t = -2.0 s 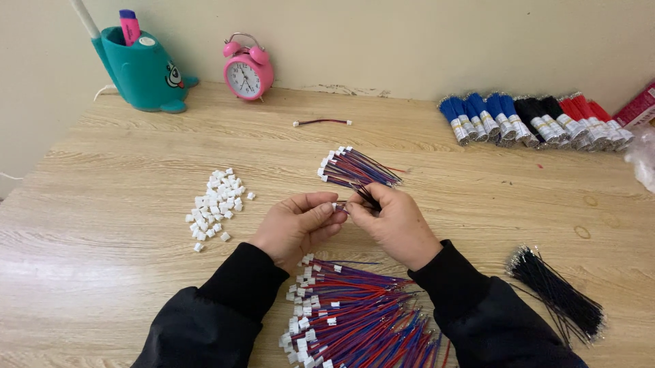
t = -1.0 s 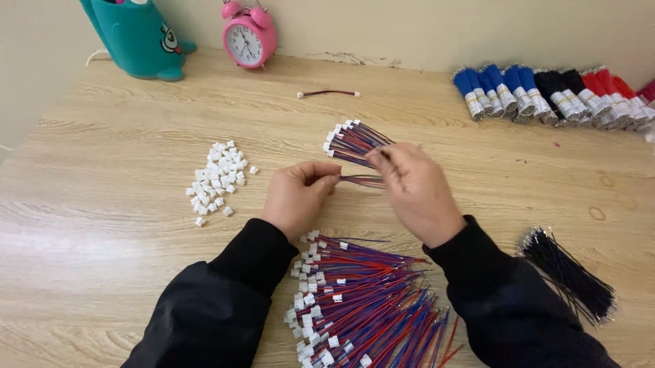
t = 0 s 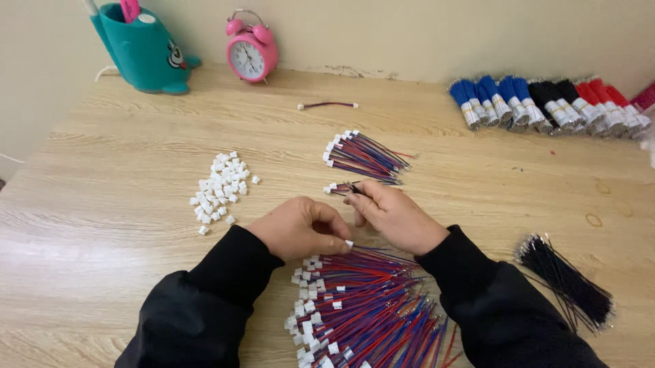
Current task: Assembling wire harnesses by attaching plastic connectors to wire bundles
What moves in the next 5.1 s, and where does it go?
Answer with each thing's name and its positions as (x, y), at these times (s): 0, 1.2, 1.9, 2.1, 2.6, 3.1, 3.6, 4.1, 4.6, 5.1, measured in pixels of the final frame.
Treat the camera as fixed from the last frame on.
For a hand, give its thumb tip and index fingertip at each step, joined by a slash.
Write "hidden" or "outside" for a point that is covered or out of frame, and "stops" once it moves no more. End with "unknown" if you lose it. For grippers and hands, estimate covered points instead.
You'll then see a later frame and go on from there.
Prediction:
small bunch of black wires: (356, 190) (358, 196) (372, 187) (370, 187) (369, 188) (368, 188) (367, 191) (375, 166) (348, 230) (367, 217)
red and blue wire harness with white connector: (381, 251) (350, 203) (347, 193) (347, 191) (350, 193) (348, 193) (350, 194) (359, 191) (363, 193) (348, 188)
red and blue wire harness with white connector: (350, 245) (350, 245) (350, 245) (350, 245) (350, 245) (350, 245) (350, 245) (350, 245) (346, 246) (346, 231)
left hand: (345, 251)/(348, 241) (343, 199)/(343, 198) (332, 192)/(338, 180) (333, 191)/(338, 180) (337, 193)/(342, 182) (335, 192)/(340, 184) (340, 196)/(342, 187) (332, 189)/(333, 178) (329, 197)/(338, 180) (336, 221)/(342, 213)
right hand: (352, 197)/(349, 208) (351, 203)/(342, 205) (354, 193)/(351, 192) (351, 194)/(351, 194) (353, 192)/(356, 195) (353, 191)/(353, 193) (350, 193)/(355, 197) (367, 165)/(360, 170) (344, 250)/(358, 244) (356, 237)/(368, 231)

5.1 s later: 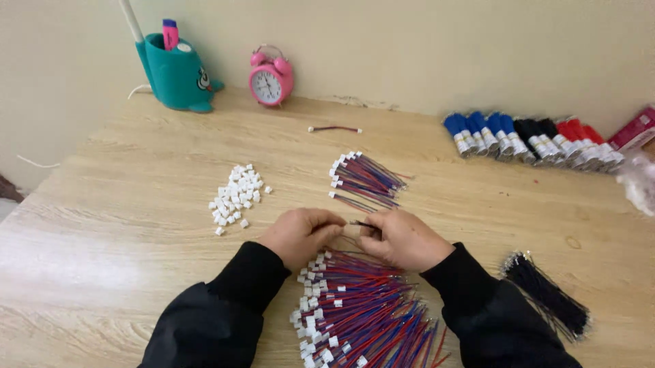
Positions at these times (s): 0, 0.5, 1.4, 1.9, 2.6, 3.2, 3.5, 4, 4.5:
small bunch of black wires: (368, 226) (360, 213) (370, 208) (371, 207) (362, 199) (352, 212) (349, 214) (353, 212) (364, 205)
red and blue wire harness with white connector: (349, 238) (349, 224) (347, 214) (349, 214) (350, 207) (350, 201) stops
red and blue wire harness with white connector: hidden hidden hidden hidden (358, 254) (358, 254) (356, 250) (351, 225) (351, 220)
left hand: (341, 228)/(346, 222) (342, 218)/(343, 207) (335, 213)/(338, 198) (335, 213)/(339, 200) (338, 207)/(341, 194) (324, 251)/(326, 246) (328, 247)/(331, 242) (340, 217)/(341, 209) (340, 214)/(342, 208)
right hand: (358, 243)/(369, 239) (358, 218)/(354, 222) (354, 216)/(352, 216) (353, 215)/(355, 217) (361, 202)/(356, 202) (353, 216)/(349, 221) (353, 218)/(346, 225) (354, 218)/(349, 220) (354, 215)/(352, 212)

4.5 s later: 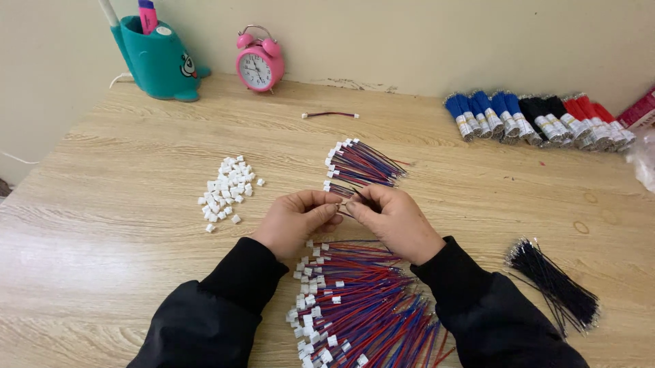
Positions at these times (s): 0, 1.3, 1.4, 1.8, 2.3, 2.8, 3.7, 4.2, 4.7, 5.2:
small bunch of black wires: (361, 197) (363, 203) (362, 204) (364, 199) (349, 223) (368, 204) (357, 206) (369, 192) (361, 198) (364, 199)
red and blue wire harness with white connector: (348, 214) (345, 210) (344, 211) (349, 203) (352, 200) (352, 200) hidden hidden hidden hidden
red and blue wire harness with white connector: hidden (346, 239) (346, 239) (346, 239) (337, 237) (349, 211) stops
left hand: (337, 207)/(338, 200) (335, 205)/(336, 196) (335, 205)/(337, 195) (337, 199)/(337, 188) (325, 199)/(326, 181) (332, 203)/(335, 195) (340, 208)/(340, 202) (332, 205)/(337, 195) (330, 205)/(334, 191) (332, 206)/(335, 189)
right hand: (350, 208)/(348, 204) (350, 212)/(352, 209) (348, 212)/(350, 209) (354, 200)/(347, 202) (345, 234)/(343, 224) (365, 216)/(369, 210) (353, 208)/(349, 206) (353, 200)/(352, 197) (351, 204)/(352, 203) (350, 208)/(353, 208)

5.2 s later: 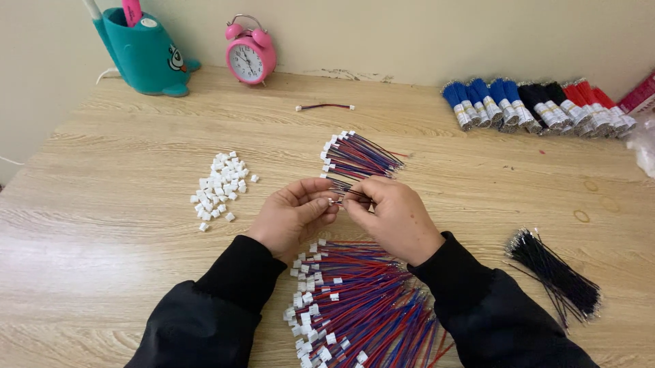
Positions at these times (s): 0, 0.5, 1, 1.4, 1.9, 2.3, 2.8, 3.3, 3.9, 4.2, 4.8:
small bunch of black wires: (359, 194) (358, 192) (358, 191) (358, 192) (353, 186) (361, 175) (352, 197) (360, 188) (360, 195) stops
red and blue wire harness with white connector: hidden hidden hidden hidden hidden (355, 243) (363, 250) (359, 233) (340, 208) stops
left hand: (327, 201)/(331, 184) (329, 201)/(330, 185) (325, 201)/(328, 185) (328, 201)/(328, 185) (331, 195)/(332, 180) (327, 214)/(333, 192) (329, 253)/(333, 247) (325, 223)/(336, 213) (328, 207)/(331, 198) (324, 195)/(332, 198) (325, 194)/(334, 199)
right hand: (345, 204)/(348, 203) (348, 201)/(352, 201) (346, 201)/(349, 201) (346, 201)/(350, 203) (351, 192)/(347, 194) (359, 183)/(354, 184) (346, 206)/(344, 207) (348, 196)/(346, 197) (344, 208)/(343, 203) stops

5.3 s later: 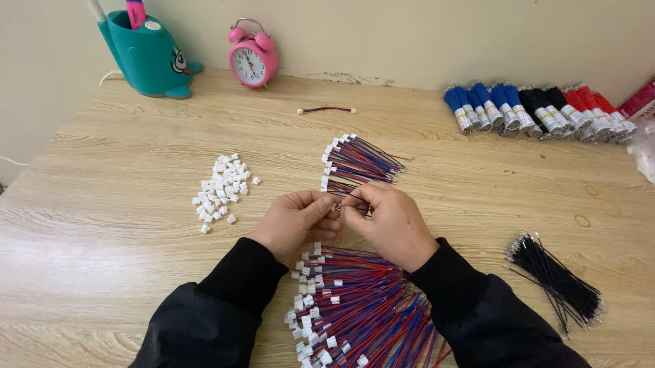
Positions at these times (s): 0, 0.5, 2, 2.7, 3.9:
small bunch of black wires: (357, 199) (360, 179) (347, 202) (364, 208) (362, 207)
red and blue wire harness with white connector: (342, 209) (348, 195) (344, 190) stops
left hand: (331, 198)/(338, 201) (330, 187)/(330, 183) (330, 214)/(334, 203) stops
right hand: (344, 209)/(347, 209) (356, 182)/(350, 177) (347, 203)/(340, 204) (345, 210)/(347, 211) (348, 207)/(350, 208)

